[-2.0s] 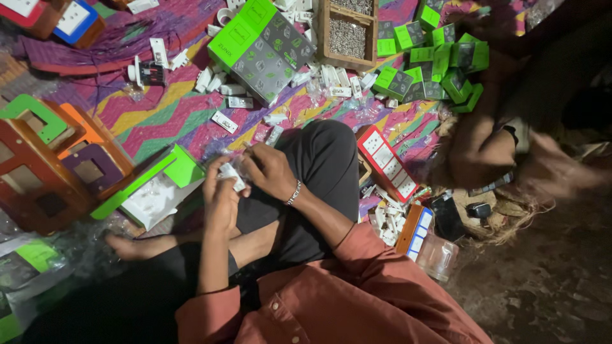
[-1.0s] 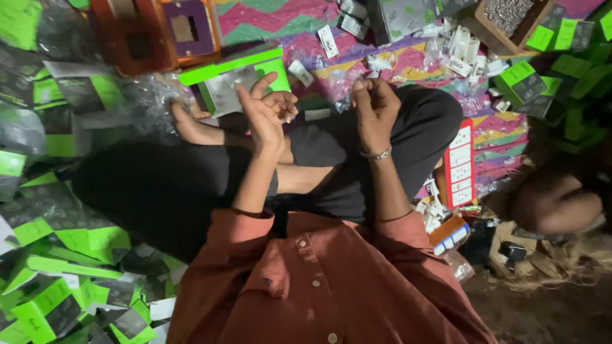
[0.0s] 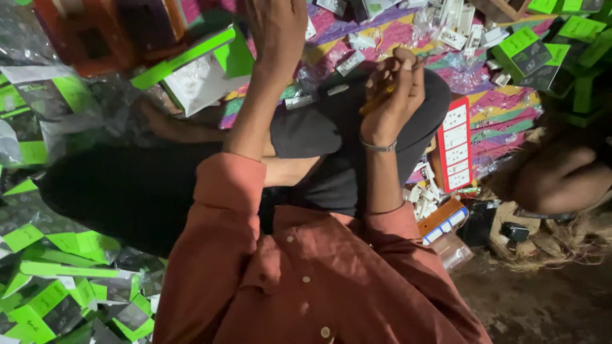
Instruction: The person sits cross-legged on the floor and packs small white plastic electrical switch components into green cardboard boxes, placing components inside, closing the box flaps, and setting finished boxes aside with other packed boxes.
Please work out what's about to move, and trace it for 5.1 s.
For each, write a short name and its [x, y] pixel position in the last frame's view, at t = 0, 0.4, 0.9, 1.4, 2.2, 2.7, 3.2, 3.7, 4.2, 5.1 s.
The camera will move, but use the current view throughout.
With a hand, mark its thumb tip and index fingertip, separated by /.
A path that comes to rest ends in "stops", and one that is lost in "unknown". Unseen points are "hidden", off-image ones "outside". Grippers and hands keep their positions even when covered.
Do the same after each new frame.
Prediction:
white switch module: [350, 63] [350, 63] [334, 53] [303, 73] [300, 79] [296, 74] [283, 82] [275, 81] [283, 76] [274, 88]
left hand: outside [346, 80]/[345, 40] [335, 70]/[332, 45] [294, 74]/[304, 67] [309, 89]/[302, 62] [300, 83]/[299, 58] [289, 87]/[280, 69] [277, 86]/[276, 74] [279, 87]/[275, 69] [269, 78]/[275, 76]
right hand: [409, 62]/[397, 54] [394, 66]/[380, 59] [365, 61]/[368, 39] [317, 84]/[315, 66] [318, 91]/[312, 74] [311, 91]/[315, 80] [296, 97]/[300, 88] [288, 82]/[293, 79] [306, 67]/[302, 68] [283, 81]/[285, 68]

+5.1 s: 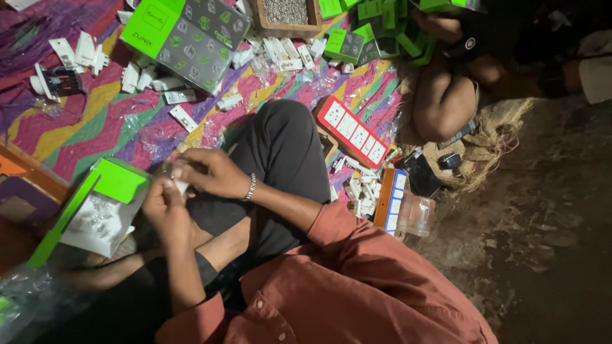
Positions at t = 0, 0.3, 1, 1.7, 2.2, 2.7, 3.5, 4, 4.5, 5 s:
amber-handled screwdriver: hidden hidden [219, 190] hidden hidden hidden hidden [233, 178] [233, 167] [235, 175]
white switch module: [179, 183] [173, 179] [178, 181] [176, 177] [173, 179] [183, 179] [203, 165] [212, 162] [232, 157] [220, 153]
clear plastic wrapper: hidden [193, 170] [195, 154] [194, 181] [194, 188] hidden hidden hidden [203, 171] [205, 160]
left hand: [170, 178]/[175, 174] [177, 179]/[168, 172] [169, 183]/[166, 176] [170, 183]/[163, 171] [173, 184]/[163, 167] [184, 186]/[178, 173] [186, 171]/[200, 170] [194, 171]/[191, 170] [187, 176]/[186, 167] [204, 178]/[197, 163]
right hand: [182, 174]/[179, 162] [179, 172]/[179, 166] [190, 153]/[189, 172] [185, 177]/[181, 166] [184, 182]/[185, 173] [195, 178]/[188, 171] [207, 146]/[200, 152] [208, 148]/[199, 151] [221, 145]/[206, 150] [209, 157]/[208, 151]

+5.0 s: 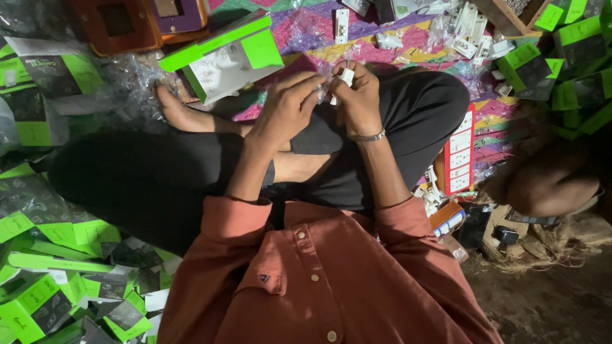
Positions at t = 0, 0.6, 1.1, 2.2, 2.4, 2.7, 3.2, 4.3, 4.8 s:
amber-handled screwdriver: [339, 111] hidden hidden [392, 72] [375, 84] [370, 87] [367, 79] [332, 62] hidden
white switch module: [342, 82] [345, 85] [374, 79] hidden hidden hidden hidden hidden hidden
white switch module: hidden hidden hidden [318, 98] [315, 100] [316, 99] [315, 96] [292, 73] [300, 76]
clear plastic wrapper: [323, 78] [323, 87] [337, 77] hidden hidden hidden hidden hidden hidden
left hand: [316, 94]/[323, 76] [317, 97]/[319, 95] [234, 78]/[209, 59] [308, 101]/[311, 90] [309, 103]/[308, 95] [307, 99]/[304, 92] [311, 96]/[303, 94] [279, 58]/[298, 55] [290, 62]/[292, 59]
right hand: [331, 79]/[334, 73] [335, 85]/[336, 76] [357, 75]/[365, 70] [439, 32]/[436, 12] [393, 39]/[388, 21] [378, 41]/[370, 40] [371, 52]/[367, 40] [335, 70]/[332, 59] [314, 88]/[312, 76]

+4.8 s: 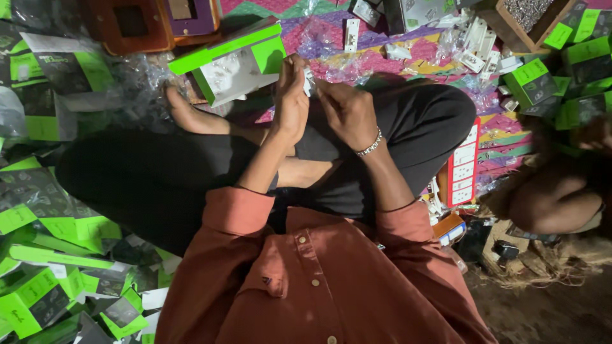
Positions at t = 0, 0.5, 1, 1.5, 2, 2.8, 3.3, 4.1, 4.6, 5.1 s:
white switch module: [308, 82] [310, 87] [303, 76] [297, 83] [292, 74] [296, 79] [313, 78] [333, 90] [298, 78] [295, 75]
left hand: [298, 68]/[300, 65] [307, 76]/[301, 67] [296, 74]/[300, 64] [295, 81]/[298, 73] [303, 77]/[298, 74] [294, 71]/[296, 52] [306, 70]/[312, 56] [336, 82]/[337, 77] [312, 82]/[308, 70] [303, 76]/[284, 54]
right hand: [321, 95]/[319, 83] [320, 95]/[319, 87] [331, 86]/[336, 77] [304, 99]/[307, 90] [300, 89]/[309, 88] [308, 78]/[315, 73] [328, 82]/[334, 69] [312, 87]/[321, 70] [315, 89]/[312, 83] [315, 70]/[315, 62]

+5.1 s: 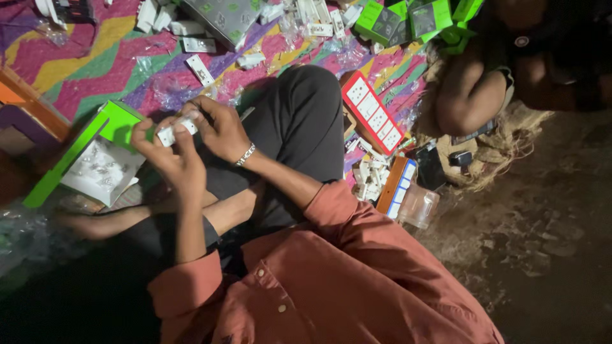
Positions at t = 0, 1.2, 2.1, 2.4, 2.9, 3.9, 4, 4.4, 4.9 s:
white switch module: [177, 131] [185, 145] [202, 156] [219, 159] hidden hidden hidden hidden hidden
white switch module: [199, 45] [199, 45] [199, 45] [199, 45] [199, 45] [178, 115] [171, 132] [183, 132] [183, 127]
left hand: [182, 128]/[153, 120] [146, 138]/[165, 111] [163, 132]/[195, 124] [210, 133]/[220, 146] [161, 24]/[165, 32] [178, 116]/[161, 91] [182, 136]/[155, 107] [200, 135]/[176, 116] [194, 130]/[185, 114]
right hand: [192, 116]/[188, 109] [192, 160]/[186, 140] [193, 149]/[192, 142] [227, 80]/[230, 91] [290, 43]/[287, 26] [210, 107]/[199, 82] [207, 109]/[198, 91] [203, 148]/[197, 126] [203, 130]/[203, 124]

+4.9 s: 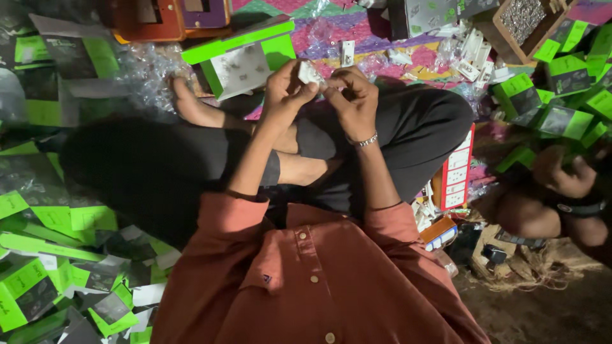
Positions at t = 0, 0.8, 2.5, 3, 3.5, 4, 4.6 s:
white switch module: [310, 75] [319, 90] hidden hidden hidden hidden hidden
white switch module: [400, 57] [400, 57] [400, 57] [377, 63] [319, 72] [306, 82] [300, 74]
clear plastic wrapper: [323, 86] [338, 77] [311, 121] stops
left hand: [317, 83]/[314, 65] [330, 96]/[323, 81] outside [365, 70]/[370, 53] [312, 71]/[316, 50] [309, 85]/[308, 64] [302, 79]/[298, 55]
right hand: [323, 87]/[326, 83] [339, 77]/[337, 81] [315, 113]/[321, 116] [460, 88]/[455, 72] [375, 77]/[372, 61] [322, 97]/[321, 92] [326, 90]/[327, 82]

